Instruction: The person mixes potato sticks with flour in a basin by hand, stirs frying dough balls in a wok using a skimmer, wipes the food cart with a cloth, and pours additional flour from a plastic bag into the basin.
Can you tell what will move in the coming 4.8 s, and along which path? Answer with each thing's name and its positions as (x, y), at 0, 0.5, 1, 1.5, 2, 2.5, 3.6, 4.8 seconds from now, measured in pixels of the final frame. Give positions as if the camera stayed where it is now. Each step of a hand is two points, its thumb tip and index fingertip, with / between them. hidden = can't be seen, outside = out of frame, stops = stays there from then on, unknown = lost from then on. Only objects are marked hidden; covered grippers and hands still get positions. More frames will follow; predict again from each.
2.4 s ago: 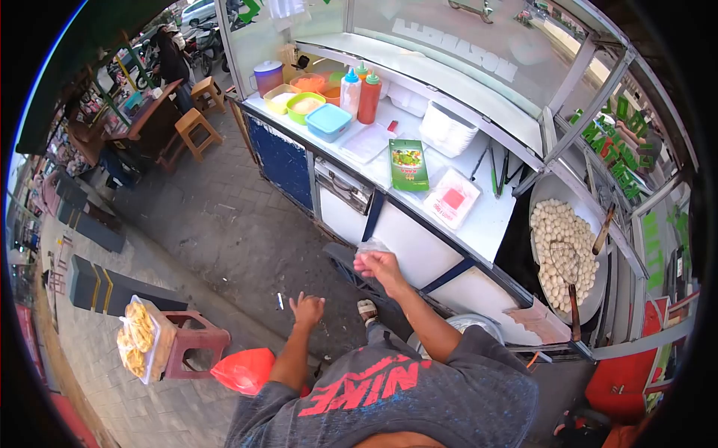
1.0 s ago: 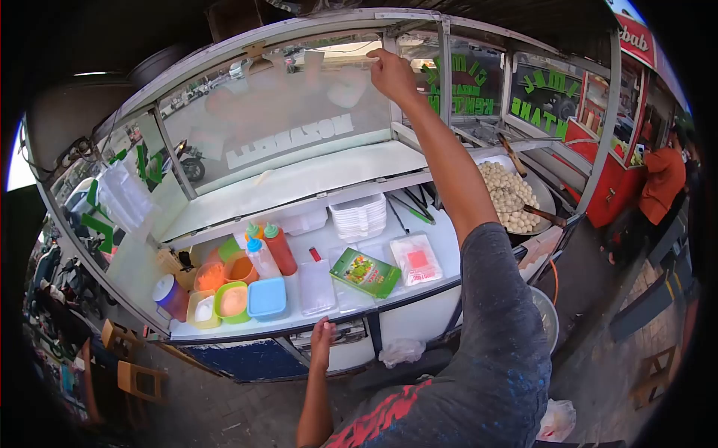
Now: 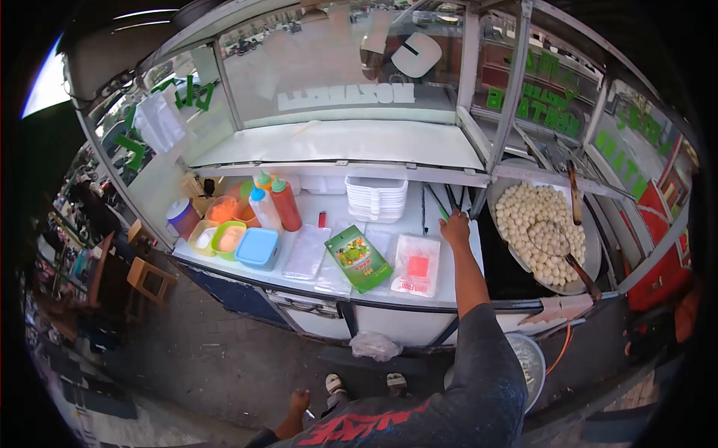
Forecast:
metal tongs with green grips: (443, 204) (450, 201) (400, 199) (263, 6) outside (210, 5) hidden outside
dark gray basin: (192, 12) (192, 12) (191, 12) (189, 13) (207, 6) (164, 24) (177, 25) (171, 31)
left hand: (309, 390)/(306, 393) (255, 362)/(255, 359) (135, 150)/(133, 142) (165, 24)/(162, 19) (192, 12)/(189, 2) (145, 38)/(139, 34) (158, 38)/(153, 31) (183, 8)/(179, 2)
right hand: (441, 222)/(455, 212) (453, 219)/(461, 214) (401, 264)/(423, 235) (257, 46)/(274, 11) outside (207, 2)/outside outside (171, 3)/outside

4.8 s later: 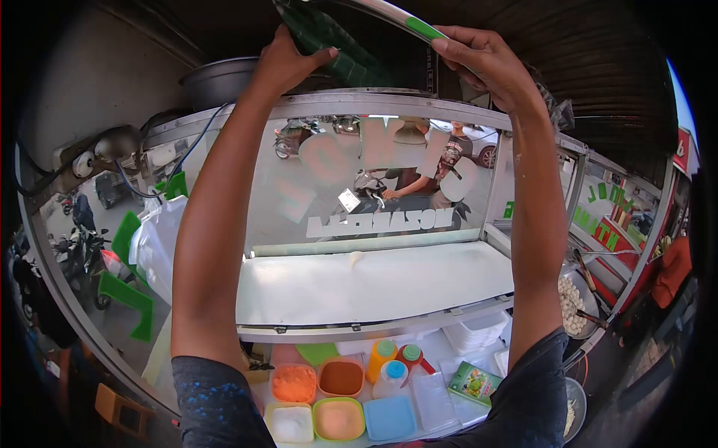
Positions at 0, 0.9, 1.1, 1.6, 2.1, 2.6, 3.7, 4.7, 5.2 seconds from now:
metal tongs with green grips: (387, 13) hidden hidden hidden hidden (378, 61) hidden hidden (379, 55)
green checked cloth: (334, 45) (299, 80) (295, 72) (202, 66) (134, 92) (279, 109) (296, 115) stops
left hand: (329, 49)/(301, 31) (278, 83)/(277, 67) (260, 63)/(268, 56) (157, 68)/(182, 65) (45, 172)/(70, 101) (314, 112)/(272, 64) (275, 116)/(284, 83) unknown
right hand: (436, 43)/(427, 39) (385, 83)/(395, 76) (383, 77)/(394, 68) (386, 77)/(403, 64) (383, 77)/(402, 71) (402, 64)/(423, 51) (383, 57)/(385, 58) (388, 81)/(398, 72) (401, 59)/(413, 56)

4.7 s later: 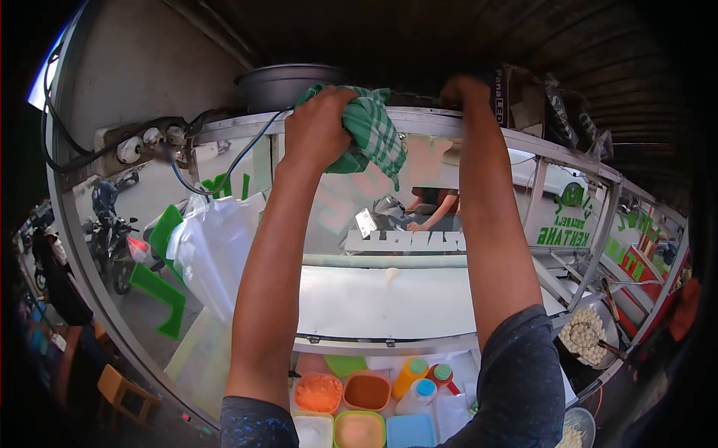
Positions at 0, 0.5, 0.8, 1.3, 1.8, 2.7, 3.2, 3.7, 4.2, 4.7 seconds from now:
metal tongs with green grips: hidden (438, 75) (467, 64) (468, 95) hidden hidden (442, 78) (509, 97) (544, 274) (552, 381)
green checked cloth: (365, 130) (365, 131) (361, 114) (364, 117) (361, 120) (361, 120) (358, 106) (282, 39) (197, 403) (359, 438)
right hand: (443, 102)/(452, 93) (460, 82)/(470, 79) (496, 86)/(500, 81) (482, 88)/(483, 77) (448, 89)/(451, 83) (432, 107)/(448, 102) (459, 97)/(473, 91) (508, 175)/(517, 150) (532, 333)/(529, 307) (533, 428)/(551, 396)

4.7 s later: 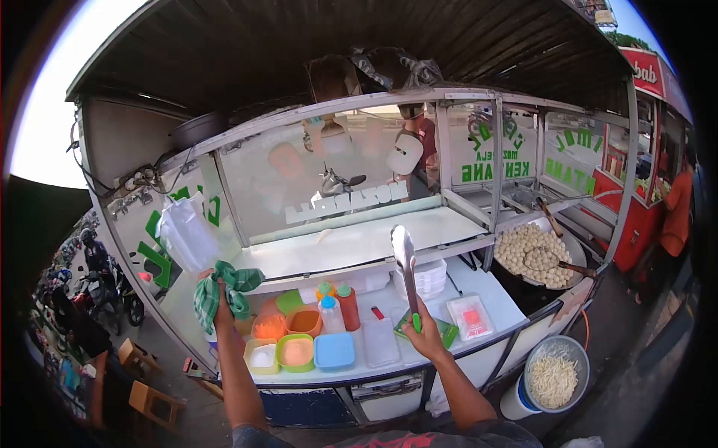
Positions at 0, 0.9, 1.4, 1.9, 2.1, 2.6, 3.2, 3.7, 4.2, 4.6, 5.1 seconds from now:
metal tongs with green grips: (408, 278) outside outside hidden hidden hidden outside (493, 399) (523, 316) (498, 211) (379, 93)
green checked cloth: (224, 289) (359, 434) outside outside outside outside (251, 295) (285, 158) (310, 124) (308, 107) (273, 110)
left hand: (219, 278)/(215, 272) (374, 428)/(375, 427) outside outside outside outside (255, 250)/(252, 236) (291, 132)/(285, 124) (320, 101)/(314, 91) (312, 87)/(308, 86) (263, 85)/(254, 82)
right hand: (405, 326)/(415, 294) outside unknown

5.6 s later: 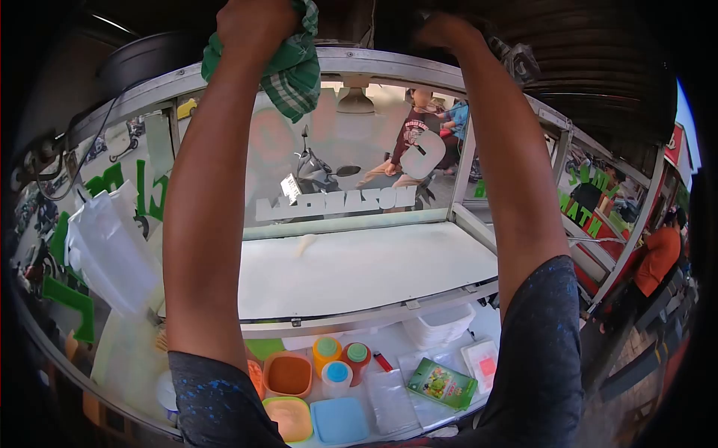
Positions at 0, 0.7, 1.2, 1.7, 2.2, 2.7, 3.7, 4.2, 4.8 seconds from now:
metal tongs with green grips: (471, 56) (436, 30) (507, 24) (509, 37) (509, 47) (569, 215) (467, 306) (475, 297) (475, 297)
green checked cloth: (283, 62) (285, 69) (287, 70) (285, 65) (292, 57) (415, 52) outside outside (497, 441)
red checked cloth: hidden hidden hidden hidden hidden (541, 173) (410, 444) (484, 427) (491, 407)
left hand: (275, 2)/(266, 2) (271, 7)/(265, 4) (273, 6)/(266, 3) (274, 7)/(266, 5) outside (436, 42)/(416, 20) (420, 431)/(423, 422) outside/(496, 430) (499, 412)/(499, 408)
right hand: (421, 36)/(432, 32) (457, 34)/(480, 42) (554, 46)/(559, 26) (430, 55)/(439, 53) (537, 65)/(537, 66) (613, 304)/(615, 279) (499, 335)/(510, 319) (505, 441)/(499, 428) (537, 416)/(534, 410)

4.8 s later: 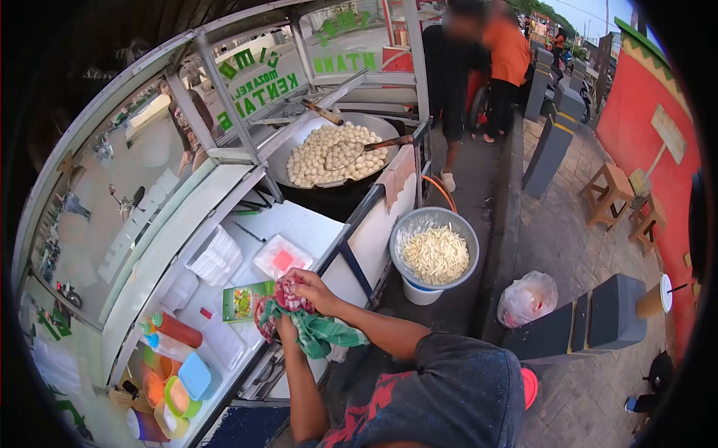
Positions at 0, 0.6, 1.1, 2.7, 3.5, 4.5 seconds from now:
green checked cloth: (320, 330) (309, 291) (262, 296) hidden hidden hidden
red checked cloth: (284, 300) (312, 247) (313, 243) (313, 243) (313, 243) (313, 235)
left hand: (282, 303)/(288, 297) (281, 286)/(282, 280) (217, 284)/(239, 287) (248, 322)/(236, 327) unknown
right hand: (294, 292)/(286, 287) (310, 222)/(307, 215) (291, 246)/(274, 216) (128, 61)/(141, 43) unknown

